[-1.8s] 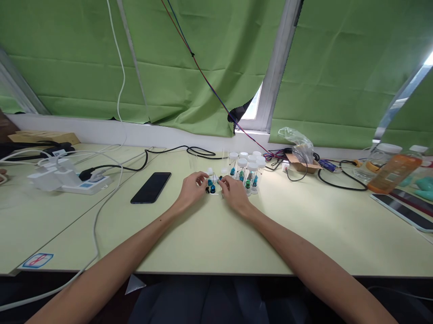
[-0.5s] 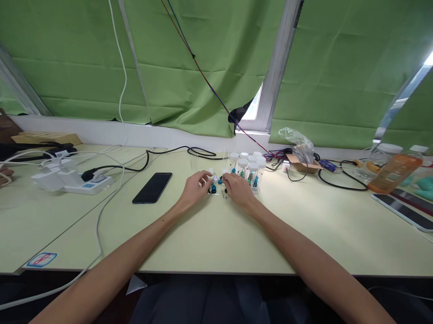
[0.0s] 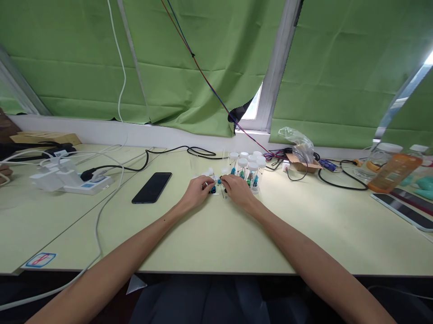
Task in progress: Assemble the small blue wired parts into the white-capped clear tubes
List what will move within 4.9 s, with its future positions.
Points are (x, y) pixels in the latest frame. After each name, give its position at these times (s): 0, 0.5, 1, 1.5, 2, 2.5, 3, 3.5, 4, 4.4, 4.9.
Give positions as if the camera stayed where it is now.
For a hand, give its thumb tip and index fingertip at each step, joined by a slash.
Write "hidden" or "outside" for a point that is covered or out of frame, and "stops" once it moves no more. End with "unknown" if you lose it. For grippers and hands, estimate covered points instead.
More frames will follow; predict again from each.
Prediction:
small blue wired part: (214, 190) (214, 190) (216, 192) (217, 193) (218, 193) (219, 193) (220, 194) (220, 193) (220, 192) (219, 191) (221, 178)
clear plastic tube: (194, 167) (194, 167) (194, 167) (194, 167) (194, 167) (194, 167) (194, 167) (194, 168) (194, 167) (199, 172) (207, 175)
left hand: (215, 183)/(216, 186) (214, 183)/(215, 186) (217, 185)/(219, 187) (218, 188)/(223, 189) (217, 188)/(221, 190) (196, 170)/(189, 164) (201, 174)/(197, 171) (201, 175)/(197, 173) (202, 172)/(197, 170) (203, 176)/(202, 171) (203, 181)/(204, 178)
right hand: (223, 181)/(221, 184) (223, 180)/(221, 183) (219, 181)/(216, 177) (218, 182)/(217, 182) (217, 182)/(219, 184) (218, 183)/(221, 186) (218, 183)/(220, 187) (218, 183)/(219, 188) (220, 181)/(220, 184) (221, 179)/(223, 182) (231, 169)/(230, 171)

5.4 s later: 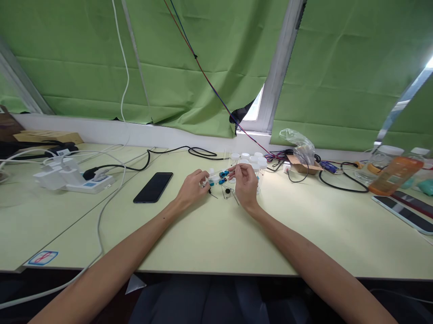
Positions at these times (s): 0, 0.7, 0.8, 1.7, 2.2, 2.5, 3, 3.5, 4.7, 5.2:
small blue wired part: (223, 174) (220, 178) (219, 178) (216, 179) (215, 180) (214, 180) (212, 181) (210, 182) (206, 183) (203, 184)
left hand: (208, 183)/(210, 180) (209, 184)/(213, 182) (210, 184)/(213, 182) (210, 186)/(213, 183) (210, 186)/(213, 183) (209, 186)/(212, 183) (209, 186)/(211, 184) (208, 186)/(209, 184) (207, 186)/(206, 188) (208, 185)/(206, 188)
right hand: (238, 167)/(235, 169) (235, 167)/(233, 170) (234, 168)/(232, 170) (231, 170)/(230, 169) (231, 171)/(231, 170) (230, 171)/(233, 170) (234, 171)/(232, 175) (230, 173)/(228, 176) (224, 180)/(224, 176) (220, 183)/(219, 179)

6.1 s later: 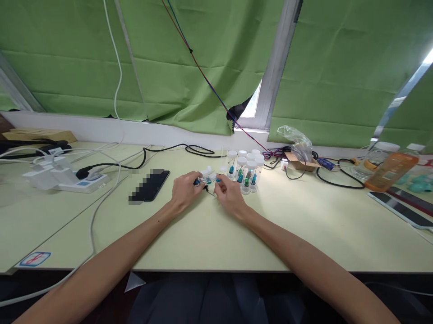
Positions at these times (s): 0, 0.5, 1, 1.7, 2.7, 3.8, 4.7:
left hand: (201, 182)/(203, 180) (200, 182)/(202, 179) (201, 181)/(202, 178) (199, 181)/(202, 176) (212, 173)/(211, 173) (215, 181)/(208, 179) (218, 180)/(212, 175)
right hand: (216, 185)/(212, 180) (216, 186)/(211, 177) (215, 188)/(214, 173) (217, 189)/(211, 173) (228, 187)/(219, 183) (221, 192)/(216, 188) (224, 189)/(219, 183)

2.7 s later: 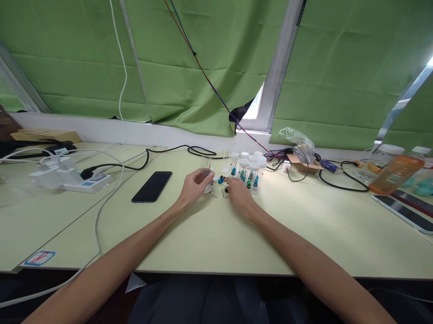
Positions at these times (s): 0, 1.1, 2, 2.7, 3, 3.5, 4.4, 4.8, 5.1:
left hand: (215, 174)/(213, 175) (217, 182)/(211, 180) (220, 181)/(214, 176) (215, 178)/(211, 178) (214, 178)/(211, 178) (213, 178)/(209, 177) (217, 181)/(212, 184) (215, 178)/(211, 180) (214, 182)/(210, 186)
right hand: (231, 188)/(222, 184) (223, 193)/(218, 189) (226, 191)/(221, 185) (217, 195)/(217, 195) (217, 194)/(218, 195) (221, 194)/(218, 195) (216, 189)/(214, 177) (221, 181)/(216, 174) (226, 176)/(220, 168)

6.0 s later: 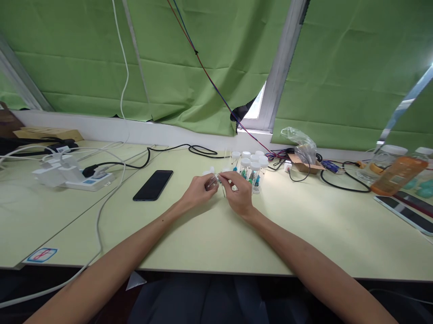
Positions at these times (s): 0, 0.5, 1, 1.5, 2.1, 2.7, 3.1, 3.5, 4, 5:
clear plastic tube: (211, 184) (210, 183) (201, 183) (208, 185) (217, 184) stops
left hand: (217, 186)/(211, 189) (217, 184)/(211, 188) (215, 173)/(208, 180) (219, 176)/(215, 178) (211, 171)/(212, 172) (204, 179)/(204, 180) (204, 177)/(205, 180) (206, 174)/(204, 181) (210, 176)/(206, 183) (204, 170)/(203, 182)
right hand: (223, 177)/(218, 178) (220, 180)/(215, 181) (225, 178)/(219, 174) (210, 192)/(210, 179) (214, 189)/(218, 171) stops

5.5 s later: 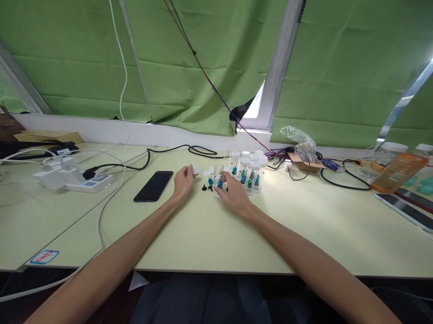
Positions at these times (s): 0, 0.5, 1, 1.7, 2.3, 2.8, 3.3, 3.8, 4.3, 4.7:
white tube cap: (195, 170) (201, 173) (206, 170) (212, 171) (214, 172) (224, 171) (227, 168) (231, 167) stops
left hand: (193, 165)/(196, 171) (202, 166)/(201, 172) (205, 165)/(205, 167) (206, 171)/(207, 178) (206, 171)/(208, 175) (222, 182)/(218, 176) (225, 191)/(220, 188) (224, 187)/(222, 180) (221, 185)/(221, 176) (222, 187)/(221, 177)
right hand: (217, 188)/(219, 174) (217, 188)/(219, 174) (216, 188)/(219, 173) (215, 183)/(219, 170) (217, 181)/(218, 170) (223, 177)/(225, 166) (225, 175)/(226, 163) (230, 171)/(231, 162) stops

